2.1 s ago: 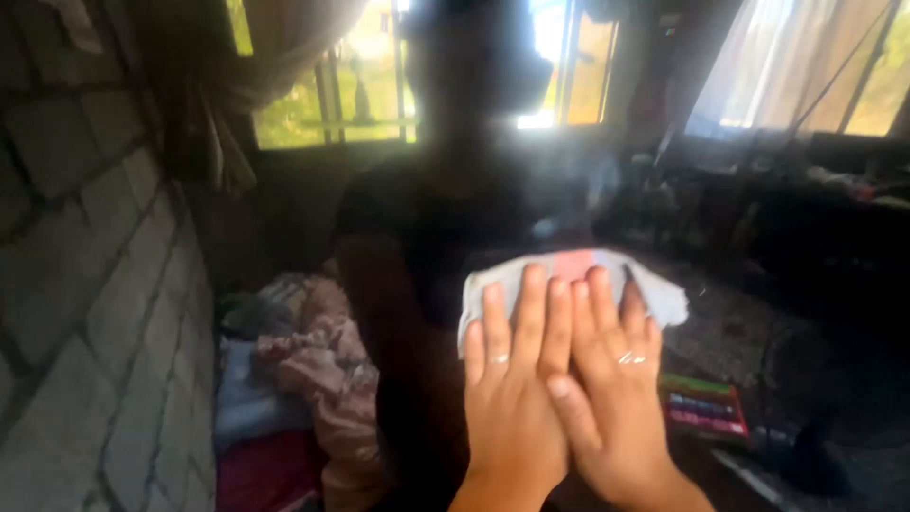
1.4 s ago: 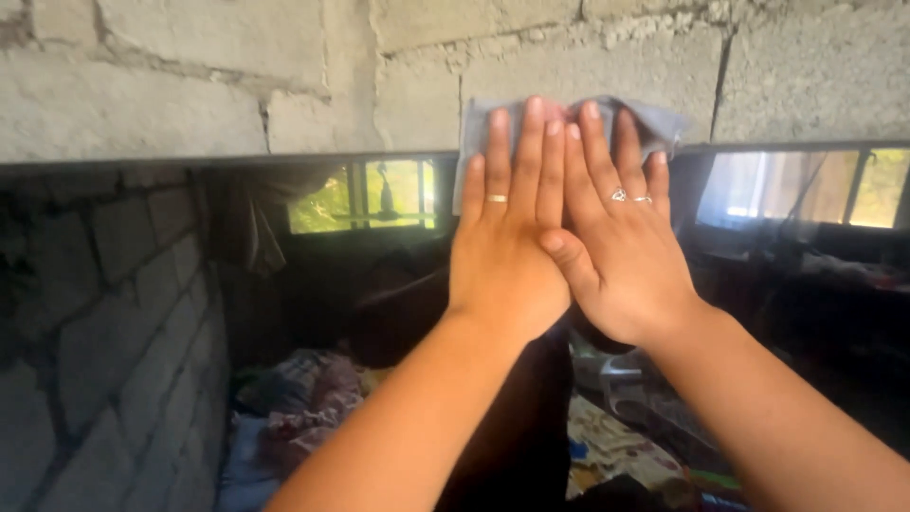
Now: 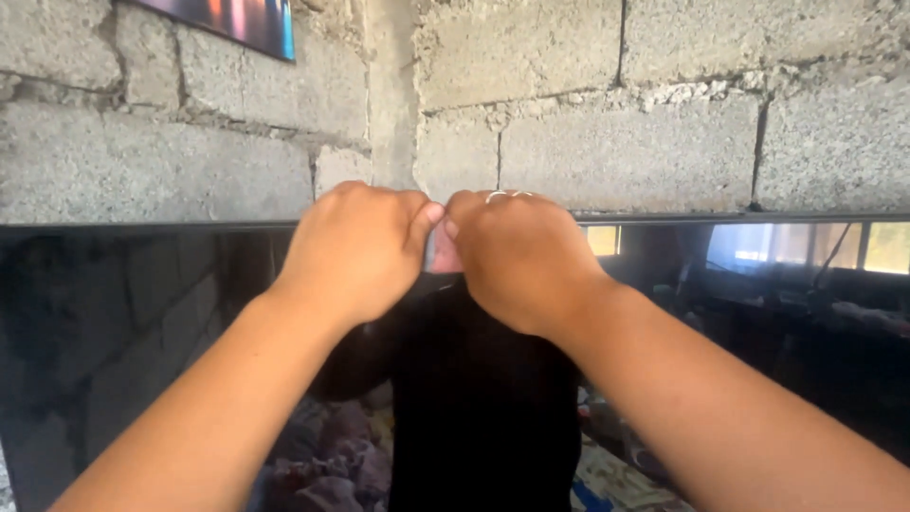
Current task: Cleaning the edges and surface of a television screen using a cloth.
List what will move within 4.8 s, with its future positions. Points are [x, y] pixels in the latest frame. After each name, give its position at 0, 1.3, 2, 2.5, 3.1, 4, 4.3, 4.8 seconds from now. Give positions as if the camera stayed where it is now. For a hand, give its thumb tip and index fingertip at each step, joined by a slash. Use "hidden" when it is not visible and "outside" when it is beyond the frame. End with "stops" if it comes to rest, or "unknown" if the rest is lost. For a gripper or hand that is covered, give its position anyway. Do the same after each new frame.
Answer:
grey and pink cloth: [442, 247] [890, 256] [832, 255] [562, 262] [320, 280] [97, 304] [96, 317] [260, 308]
left hand: [434, 210]/[419, 235] [896, 227]/[851, 228] [833, 236]/[791, 249] [558, 237]/[530, 245] [309, 249]/[307, 264] [71, 268]/[100, 284] [73, 283]/[94, 297] [245, 275]/[244, 283]
right hand: [469, 239]/[472, 236] [893, 233]/[893, 238] [840, 242]/[828, 228] [581, 244]/[591, 251] [333, 259]/[357, 273] [123, 298]/[149, 291] [110, 306]/[144, 300] [262, 288]/[289, 286]

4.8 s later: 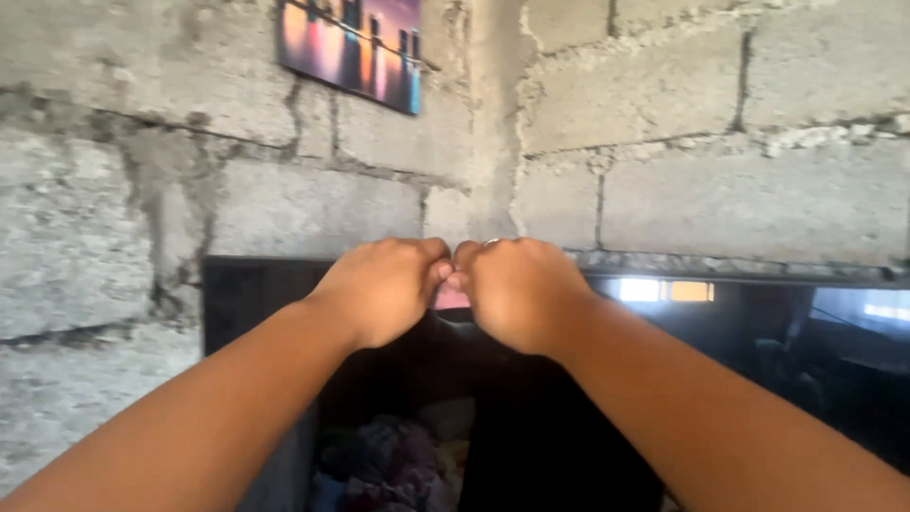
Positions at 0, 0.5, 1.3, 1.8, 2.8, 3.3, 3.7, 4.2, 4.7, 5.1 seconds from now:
grey and pink cloth: [451, 294] [652, 298] outside hidden hidden hidden hidden outside [635, 290] [560, 274]
left hand: [443, 265]/[434, 273] [655, 266]/[622, 276] outside outside outside outside outside outside/[908, 299] [656, 262]/[626, 276] [564, 219]/[539, 256]
right hand: [457, 277]/[473, 278] [661, 277]/[677, 282] outside outside outside outside outside outside [666, 277]/[678, 293] [599, 273]/[572, 236]

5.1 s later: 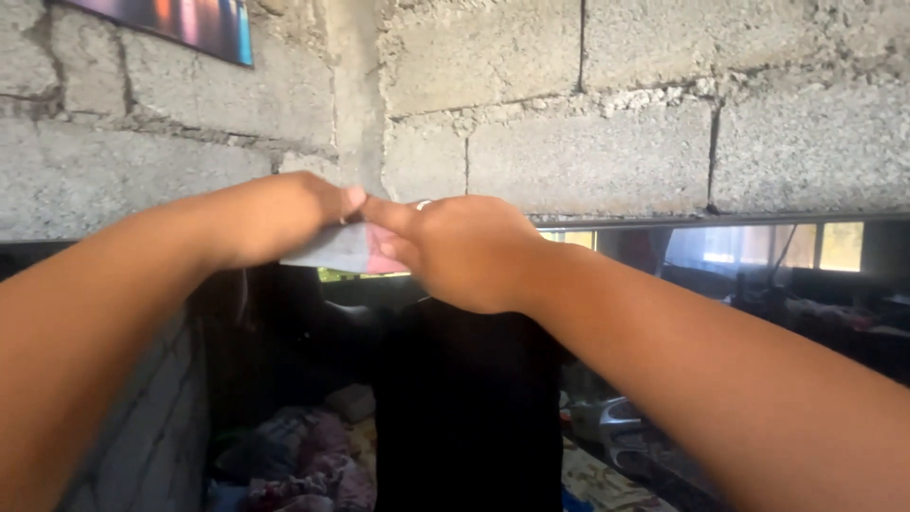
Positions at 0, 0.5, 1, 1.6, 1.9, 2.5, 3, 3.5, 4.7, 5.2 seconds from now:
grey and pink cloth: [363, 249] [588, 227] [490, 233] [524, 223] [502, 240] [548, 217] [569, 208] [589, 214] [567, 217] [563, 224]
left hand: [361, 192]/[351, 232] [381, 176]/[354, 203] [441, 209]/[414, 219] [450, 222]/[431, 226] [441, 233]/[431, 215] [420, 256]/[424, 205] [419, 246]/[424, 206] [414, 242]/[422, 202] stops
right hand: [388, 245]/[371, 210] [585, 224]/[564, 211] [499, 231]/[486, 230] [533, 237]/[531, 228] [546, 253]/[494, 206] [544, 228]/[545, 199] [529, 245]/[540, 201] [545, 247]/[555, 190] [495, 218]/[527, 204] [473, 249]/[514, 211]

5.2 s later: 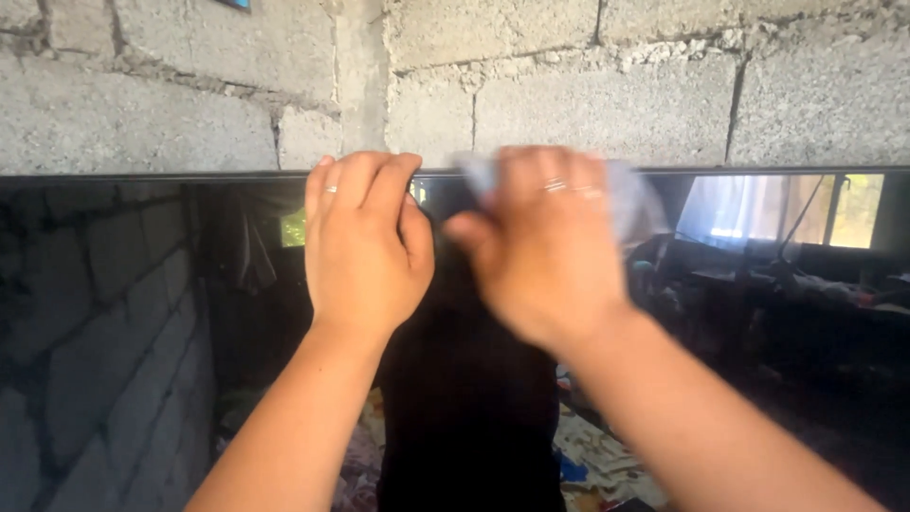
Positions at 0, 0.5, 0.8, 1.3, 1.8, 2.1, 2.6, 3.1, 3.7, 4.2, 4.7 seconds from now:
grey and pink cloth: [562, 189] [556, 186] [626, 172] [591, 179] [587, 181] [561, 187] [569, 191] [591, 185] [565, 189] [597, 187] [565, 185]
right hand: [470, 214]/[513, 175] [499, 206]/[517, 160] [578, 189]/[573, 155] [543, 207]/[543, 159] [546, 192]/[540, 163] [495, 187]/[504, 167] [483, 200]/[511, 175] [524, 188]/[537, 166] [494, 213]/[513, 154] [525, 203]/[544, 151] [509, 191]/[515, 153]

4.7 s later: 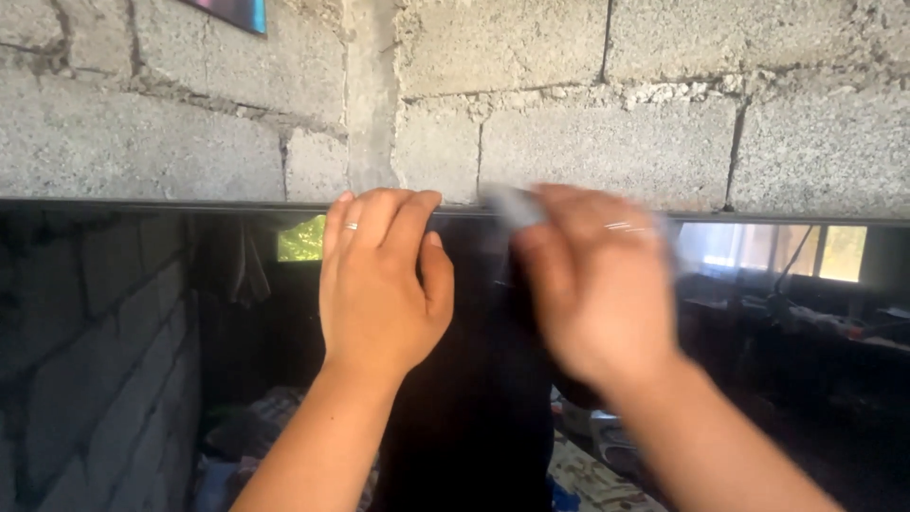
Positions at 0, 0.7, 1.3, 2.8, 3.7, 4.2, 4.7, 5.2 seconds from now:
grey and pink cloth: [583, 225] [517, 229] [578, 229] [551, 239] [561, 247] [674, 245] [758, 254] [807, 253]
left hand: [432, 237]/[433, 196] [432, 239]/[433, 196] [431, 239]/[436, 197] [447, 236]/[437, 203] [461, 240]/[445, 211] [583, 253]/[558, 216] [687, 232]/[654, 226] [689, 224]/[667, 224]
right hand: [528, 228]/[534, 190] [455, 270]/[475, 197] [527, 251]/[531, 194] [512, 278]/[519, 197] [518, 296]/[546, 199] [631, 272]/[639, 210] [753, 238]/[727, 218] [792, 238]/[763, 215]

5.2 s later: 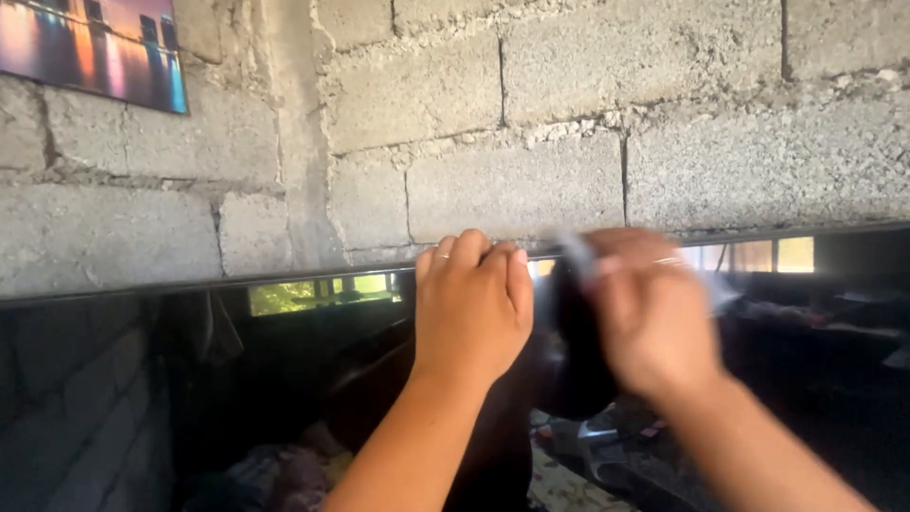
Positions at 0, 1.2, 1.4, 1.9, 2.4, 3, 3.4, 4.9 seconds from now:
grey and pink cloth: [626, 270] [561, 261] [644, 255] [622, 262] [654, 257] [619, 250] [669, 252] [563, 291]
left hand: [521, 257]/[513, 256] [537, 274]/[516, 255] [543, 275]/[519, 256] [547, 277]/[520, 256] [540, 275]/[521, 256] [538, 273]/[521, 262] [538, 273]/[523, 251] [537, 282]/[525, 259]
right hand: [605, 260]/[595, 239] [570, 283]/[560, 239] [665, 245]/[650, 232] [614, 248]/[624, 246] [664, 252]/[649, 231] [619, 245]/[620, 241] [687, 240]/[680, 229] [576, 277]/[563, 241]

